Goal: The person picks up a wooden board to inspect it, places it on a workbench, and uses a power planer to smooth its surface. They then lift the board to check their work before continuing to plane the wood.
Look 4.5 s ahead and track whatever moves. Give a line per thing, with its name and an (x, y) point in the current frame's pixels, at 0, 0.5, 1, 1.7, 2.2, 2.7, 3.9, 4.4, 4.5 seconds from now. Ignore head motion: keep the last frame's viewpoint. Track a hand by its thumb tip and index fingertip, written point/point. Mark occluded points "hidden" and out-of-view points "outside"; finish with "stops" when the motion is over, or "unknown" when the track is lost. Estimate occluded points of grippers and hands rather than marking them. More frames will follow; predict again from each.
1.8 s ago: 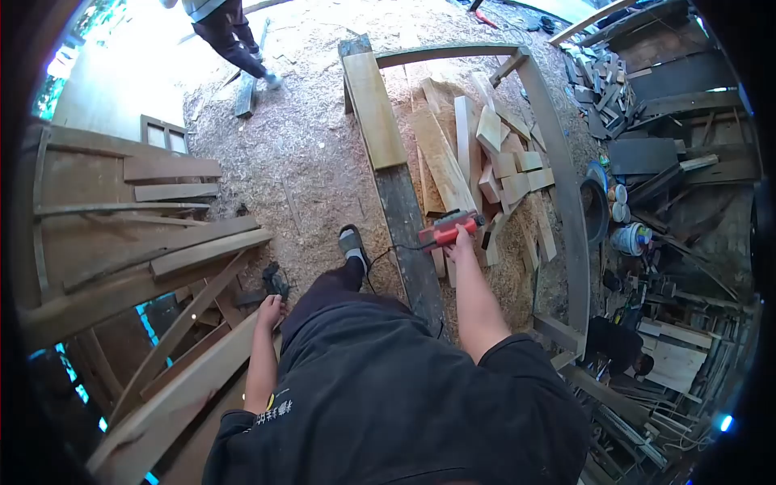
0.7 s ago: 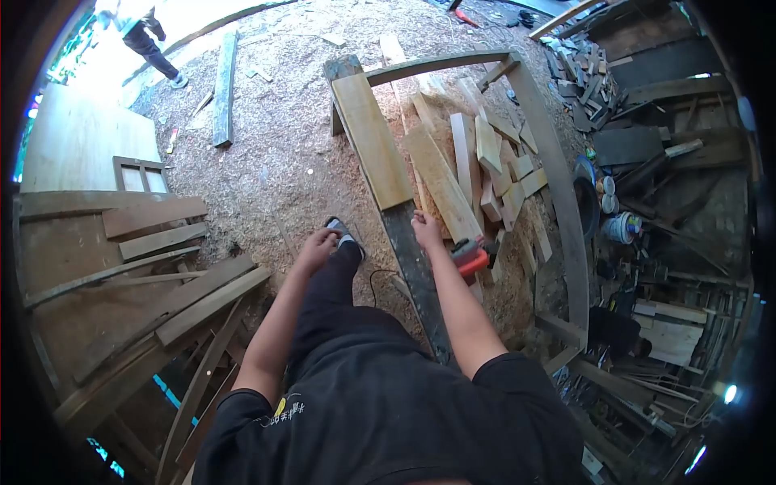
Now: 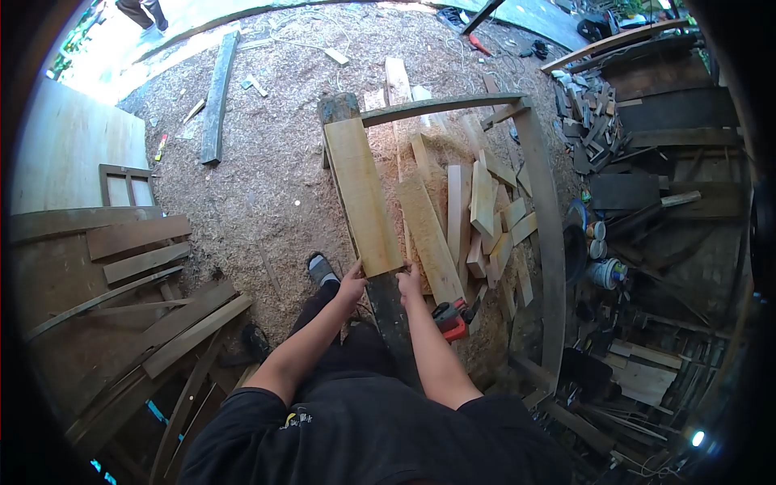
light wooden board: (364, 196) (368, 164) (365, 147) (370, 144) (371, 143) (347, 145) (346, 130) (339, 128) (339, 127)
left hand: (368, 286)/(364, 257) (365, 221)/(355, 204) (346, 185)/(337, 171) (359, 174)/(346, 161) (366, 174)/(347, 151) (338, 206)/(329, 191) (352, 179)/(347, 156) stops
right hand: (396, 273)/(403, 259) (416, 212)/(423, 202) (408, 180)/(414, 171) (424, 173)/(424, 167) (425, 169)/(425, 161) (390, 168)/(388, 152) (376, 150)/(370, 134) (366, 146)/(361, 132) (366, 146)/(361, 132)

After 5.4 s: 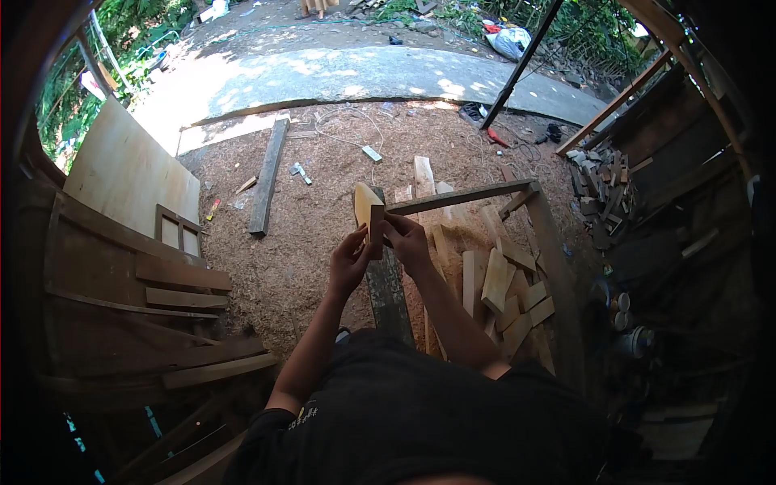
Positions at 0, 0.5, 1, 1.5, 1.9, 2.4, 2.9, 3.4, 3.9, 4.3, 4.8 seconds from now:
light wooden board: (369, 215) (369, 210) (366, 210) (361, 211) (358, 212) (355, 209) (355, 209) (357, 213) (369, 230) (373, 245) (375, 260)
left hand: (371, 245)/(369, 230) (373, 240)/(370, 224) (367, 242)/(365, 227) (364, 244)/(360, 228) (361, 245)/(357, 230) (358, 240)/(354, 224) (357, 241)/(353, 225) (359, 243)/(357, 228) (371, 271)/(371, 260) (374, 288)/(377, 277) (381, 305)/(379, 297)
right hand: (383, 223)/(380, 214) (383, 216)/(380, 208) (377, 218)/(376, 209) (372, 220)/(370, 211) (369, 222)/(368, 212) (366, 216)/(364, 206) (364, 216)/(363, 205) (367, 220)/(366, 210) (385, 257)/(383, 244) (400, 303)/(396, 282) (398, 325)/(392, 303)

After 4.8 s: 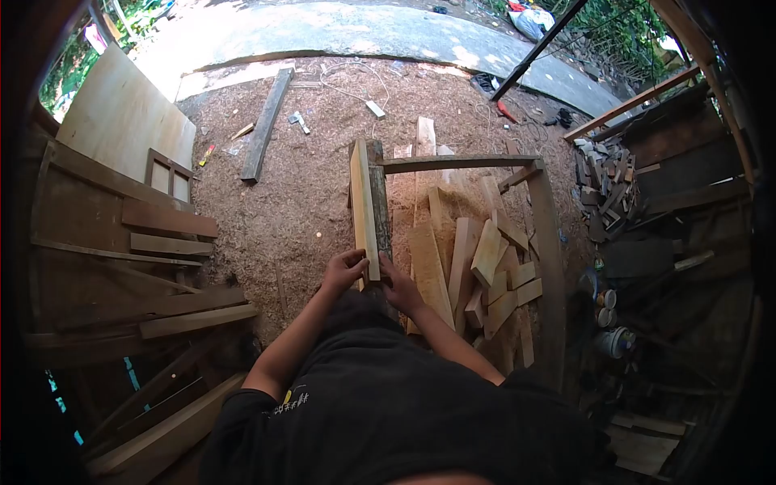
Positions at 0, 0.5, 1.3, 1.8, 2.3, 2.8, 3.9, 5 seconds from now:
light wooden board: (365, 211) (364, 220) stops
red power planer: hidden (439, 345) (439, 345) (439, 345) (439, 345) (439, 345) (428, 365) (412, 374)
left hand: (366, 260)/(364, 252) (364, 276)/(366, 266) (365, 279)/(366, 270) (369, 280)/(363, 260) (369, 284)/(364, 265) (368, 281)/(363, 261) (320, 302)/(321, 298) (365, 409)/(363, 378)
right hand: (382, 283)/(378, 258) (383, 291)/(381, 267) (379, 292)/(378, 272) (377, 297)/(377, 275) (380, 301)/(377, 283) (380, 297)/(376, 278) (439, 357)/(457, 353) (410, 366)/(416, 359)

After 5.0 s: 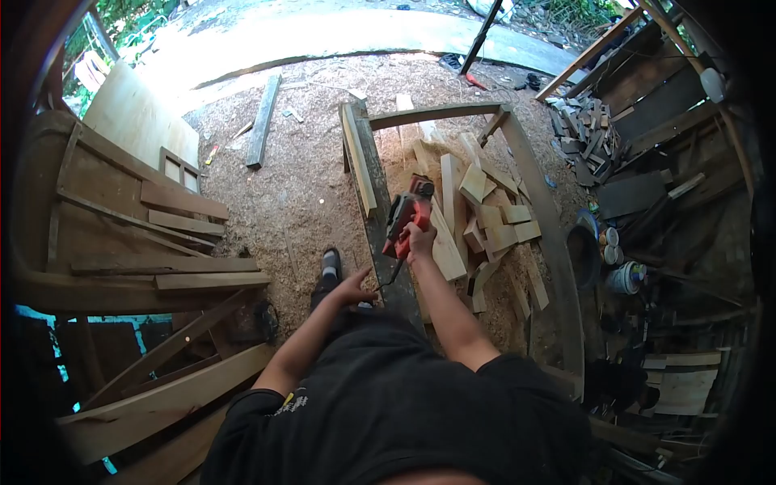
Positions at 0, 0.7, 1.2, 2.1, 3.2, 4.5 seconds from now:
red power planer: (409, 218) (353, 204) (357, 138) (356, 201) (361, 194) (349, 117)
black power cord: (390, 279) (363, 278) (353, 255) (295, 251) (319, 240) (326, 190)
left hand: (375, 297)/(370, 268) (350, 297)/(354, 292) (316, 268)/(314, 264) (289, 243)/(287, 244) (300, 227)/(297, 227) (294, 187)/(292, 192)
right hand: (408, 223)/(412, 217) (359, 215)/(362, 211) (368, 161)/(372, 153) (366, 197)/(366, 199) (374, 188)/(372, 203) (361, 115)/(359, 128)

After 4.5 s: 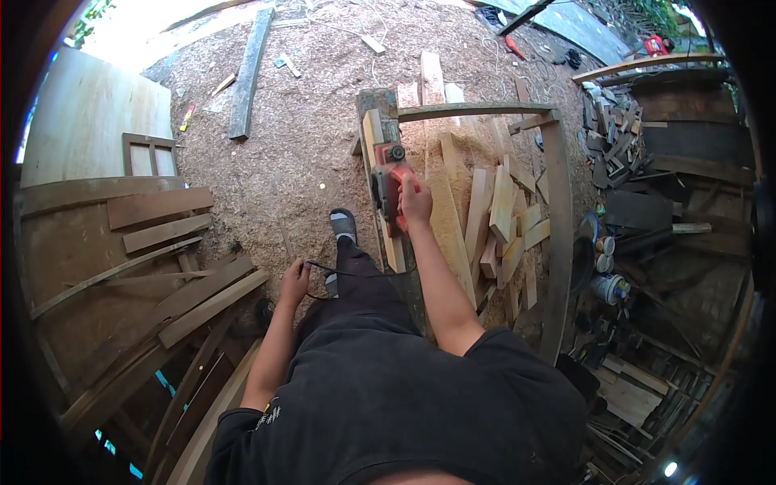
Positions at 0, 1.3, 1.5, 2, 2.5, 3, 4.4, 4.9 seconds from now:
light wooden board: (380, 188) (380, 188) (380, 188) (380, 188) (380, 188) (388, 195) (400, 156) (398, 154)
red power planer: (390, 186) (481, 356) (480, 341) (476, 340) (498, 381) stops
black power cord: (352, 275) (382, 319) (383, 318) (388, 314) (407, 309) hidden hidden hidden
left hand: (308, 264)/(306, 269) (336, 297)/(328, 301) (344, 297)/(334, 297) (354, 300)/(344, 299) (381, 285)/(385, 270) (390, 282)/(399, 267) (420, 210)/(416, 191) (417, 212)/(414, 193)
right hand: (406, 174)/(400, 190) (464, 302)/(461, 304) (463, 296)/(460, 297) (463, 305)/(463, 305) (411, 280)/(412, 267) (413, 278)/(412, 268) (447, 197)/(442, 192) (441, 194)/(434, 190)

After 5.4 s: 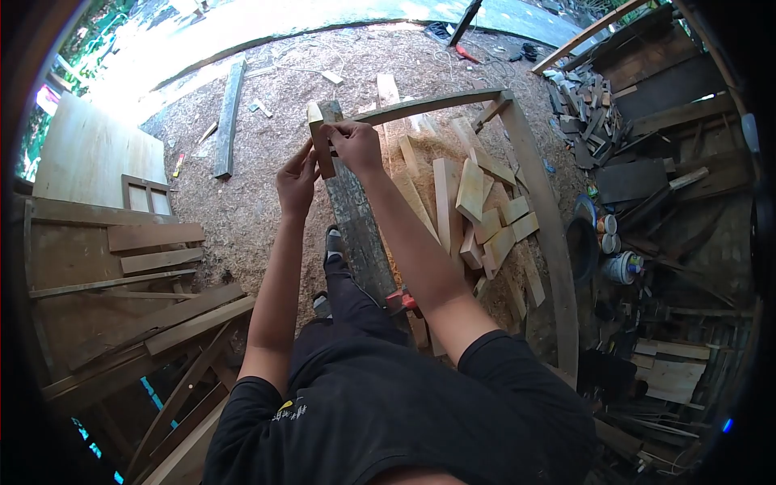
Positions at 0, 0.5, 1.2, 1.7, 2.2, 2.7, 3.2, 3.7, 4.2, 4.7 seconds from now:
light wooden board: (319, 133) (326, 132) (329, 147) (332, 177) (334, 185) stops
red power planer: (401, 301) (401, 301) (401, 301) (401, 301) (401, 301) (394, 257) (393, 291) (228, 328) (107, 377) (84, 343)
black power cord: hidden hidden hidden hidden hidden (368, 293) (364, 294) (364, 305) (343, 327) (336, 342)
left hand: (313, 154)/(312, 140) (324, 154)/(320, 139) (332, 183)/(327, 166) (341, 253)/(348, 238) (339, 269)/(352, 249) (339, 283)/(342, 275) (343, 282)/(346, 274) (355, 308)/(364, 293) (307, 321)/(304, 315) (287, 325)/(283, 326)
right hand: (326, 128)/(325, 129) (338, 129)/(336, 131) (345, 159)/(341, 160) (358, 243)/(354, 232) (360, 253)/(356, 242) (422, 265)/(435, 255) (428, 272)/(425, 277) (397, 235)/(398, 237) (356, 248)/(355, 247) (347, 267)/(347, 269)

